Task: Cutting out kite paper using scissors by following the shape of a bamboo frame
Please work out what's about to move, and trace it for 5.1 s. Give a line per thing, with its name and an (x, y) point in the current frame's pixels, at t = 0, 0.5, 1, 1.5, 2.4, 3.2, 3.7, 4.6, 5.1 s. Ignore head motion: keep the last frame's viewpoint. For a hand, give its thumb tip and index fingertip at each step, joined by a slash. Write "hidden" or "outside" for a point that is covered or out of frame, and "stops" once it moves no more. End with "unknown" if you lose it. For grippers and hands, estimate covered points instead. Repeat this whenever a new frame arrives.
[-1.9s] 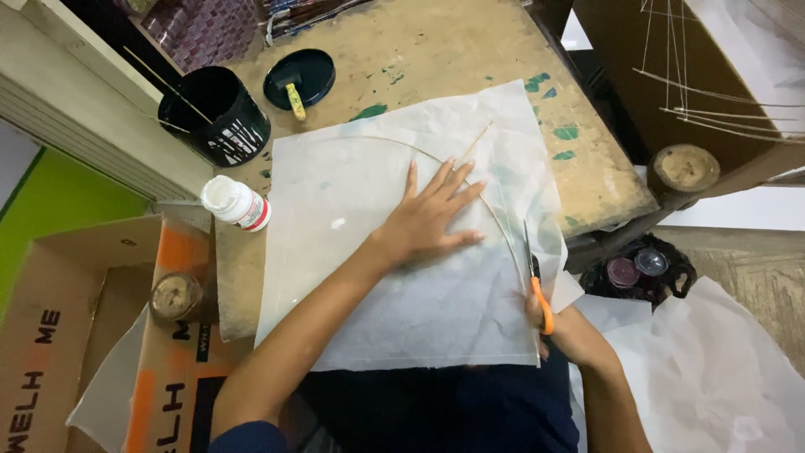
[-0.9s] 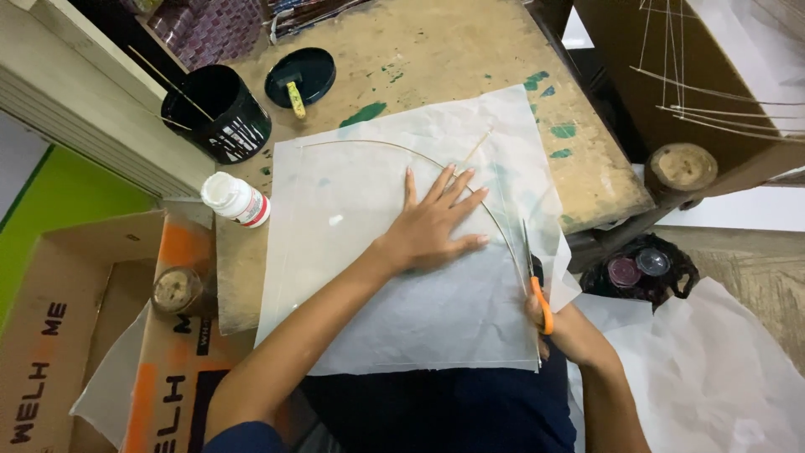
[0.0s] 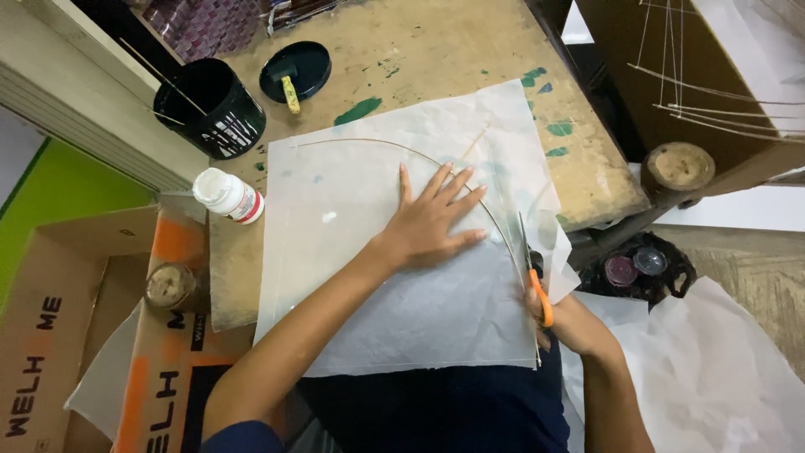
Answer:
white kite paper sheet: (401, 239) (401, 237) (400, 238) (398, 248) (396, 255) stops
bamboo kite frame: (450, 174) (450, 173) (449, 175) (449, 185) (447, 194) (446, 198) (449, 198) (446, 204) (445, 205)
left hand: (485, 236)/(484, 192) (484, 235)/(486, 187) (484, 239)/(486, 189) (483, 252)/(488, 201) (480, 260)/(487, 210) (478, 264)/(486, 214) (463, 237)/(465, 191) (466, 253)/(466, 205) (465, 254)/(465, 207)
right hand: (525, 293)/(529, 311) (517, 290)/(528, 308) (517, 297)/(524, 309) (517, 300)/(524, 313) (512, 296)/(518, 318) (509, 294)/(518, 313) (510, 297)/(523, 320) (502, 292)/(508, 315) (499, 292)/(506, 315)

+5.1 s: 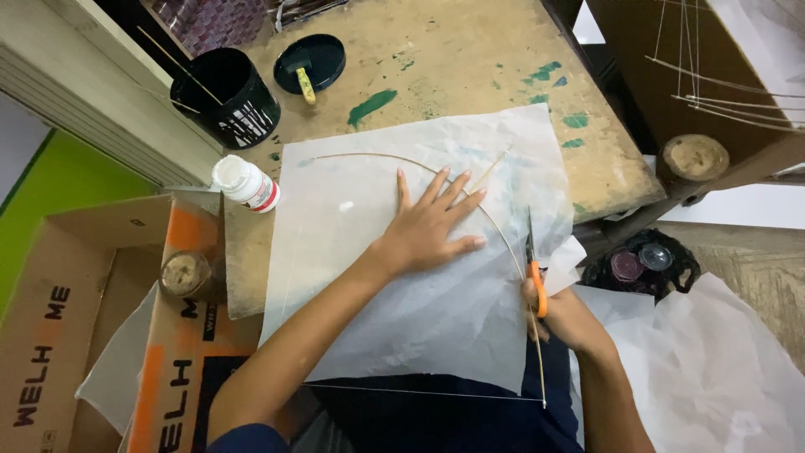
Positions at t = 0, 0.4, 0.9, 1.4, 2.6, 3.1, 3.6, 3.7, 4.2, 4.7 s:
bamboo kite frame: (464, 195) (464, 199) (464, 200) (465, 204) (466, 206) (466, 205) (467, 206) (465, 206) (467, 206) (466, 214)
left hand: (484, 243)/(483, 197) (485, 246)/(484, 200) (484, 249)/(486, 200) (482, 251)/(484, 204) (482, 253)/(485, 205) (482, 253)/(487, 205) (482, 253)/(487, 206) (482, 253)/(485, 207) (482, 254)/(485, 207) (480, 263)/(485, 216)
right hand: (516, 282)/(522, 305) (520, 280)/(522, 313) (514, 284)/(519, 307) (523, 278)/(524, 309) (524, 285)/(524, 323) (526, 284)/(525, 316) (520, 286)/(525, 316) (523, 283)/(526, 317) (517, 282)/(518, 313) (518, 279)/(515, 304)

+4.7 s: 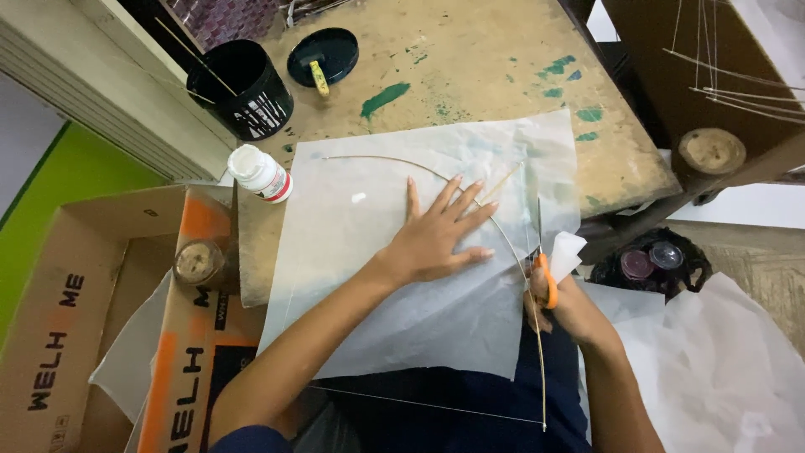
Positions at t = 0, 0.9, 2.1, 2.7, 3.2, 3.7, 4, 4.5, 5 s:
orange-handled scissors: (542, 254) (542, 256) (542, 257) (542, 258) (560, 272) (548, 263) (547, 268) (694, 288) (659, 289)
right hand: (530, 271)/(525, 297) (525, 278)/(521, 290) (524, 279)/(521, 288) (522, 281)/(521, 306) (556, 291)/(524, 270) (546, 278)/(507, 264) (535, 290)/(512, 293) (783, 337)/(634, 319) (700, 332)/(588, 256)

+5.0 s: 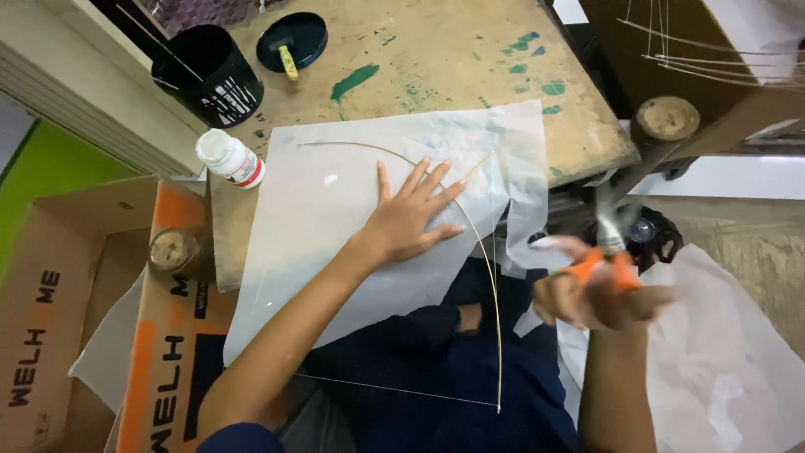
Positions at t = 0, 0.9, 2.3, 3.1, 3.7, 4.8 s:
orange-handled scissors: (609, 245) (526, 256) (524, 250) (514, 229) stops
right hand: (646, 284)/(545, 219) (530, 275)/(496, 268) (531, 269)/(489, 262) (505, 243)/(493, 262) (501, 243)/(490, 265) (496, 250)/(502, 275)

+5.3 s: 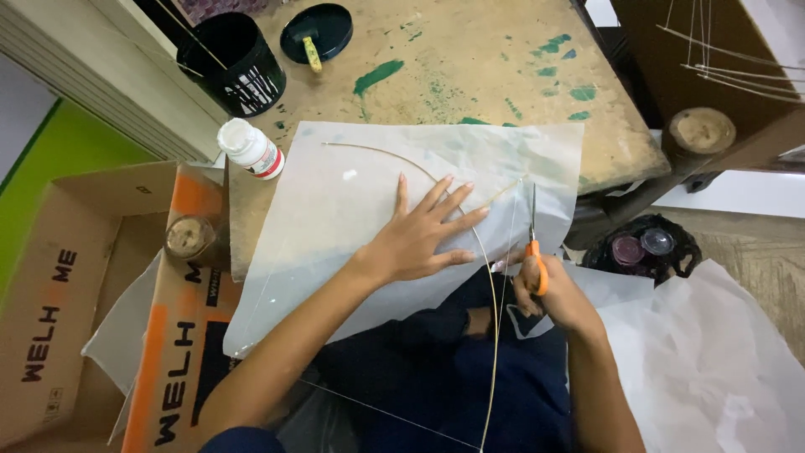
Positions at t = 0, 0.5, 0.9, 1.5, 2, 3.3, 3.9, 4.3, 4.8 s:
orange-handled scissors: (533, 240) (532, 241) (532, 232) (535, 232) (531, 233) (532, 228) (532, 225) (536, 220) (539, 219)
left hand: (476, 258)/(488, 210) (476, 261)/(490, 213) (477, 262)/(489, 215) (475, 266)/(488, 217) (484, 222)/(491, 180) (478, 223)/(491, 192) stops
right hand: (527, 255)/(504, 275) (517, 253)/(518, 286) (520, 245)/(513, 269) (526, 239)/(512, 271) (517, 249)/(516, 271) (516, 241)/(503, 259) (521, 237)/(506, 250) (527, 230)/(512, 251) (532, 230)/(513, 253)

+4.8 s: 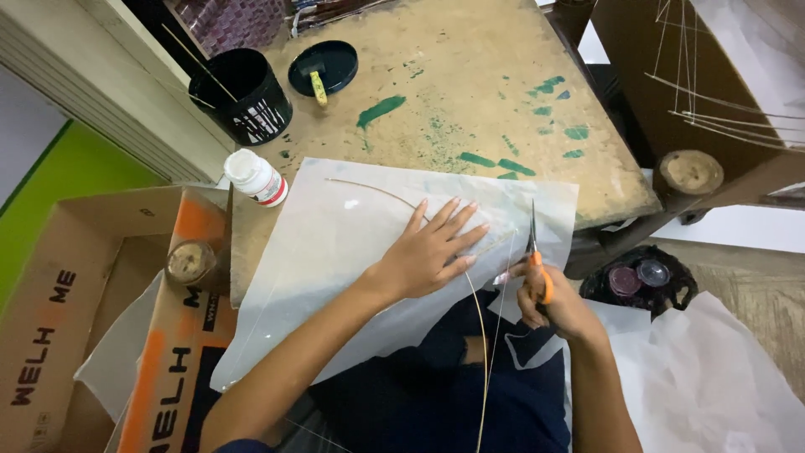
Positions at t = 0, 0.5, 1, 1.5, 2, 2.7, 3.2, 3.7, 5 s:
orange-handled scissors: (536, 253) (544, 265) (561, 228) (552, 172) (548, 135) (515, 113) (506, 72) (536, 90) (542, 115)
white kite paper sheet: (396, 268) (397, 264) (396, 260) (404, 242) (430, 215) (425, 210) (435, 206) (456, 188) (446, 186)
bamboo kite frame: (455, 254) (457, 251) (454, 246) (461, 195) (467, 142) (465, 135) (485, 136) (514, 134) (507, 147)
left hand: (473, 260)/(488, 230) (475, 258)/(490, 230) (480, 245)/(490, 213) (479, 185)/(483, 156) (469, 124)/(472, 101) (380, 170)/(368, 145) (370, 145)/(360, 129) (414, 120)/(410, 102) (345, 229)/(344, 171)
right hand: (528, 265)/(510, 286) (545, 283)/(512, 292) (546, 256)/(513, 235) (524, 193)/(502, 175) (517, 151)/(510, 139) (485, 144)/(491, 126) (477, 111)/(487, 77) (505, 126)/(504, 97) (516, 144)/(508, 141)

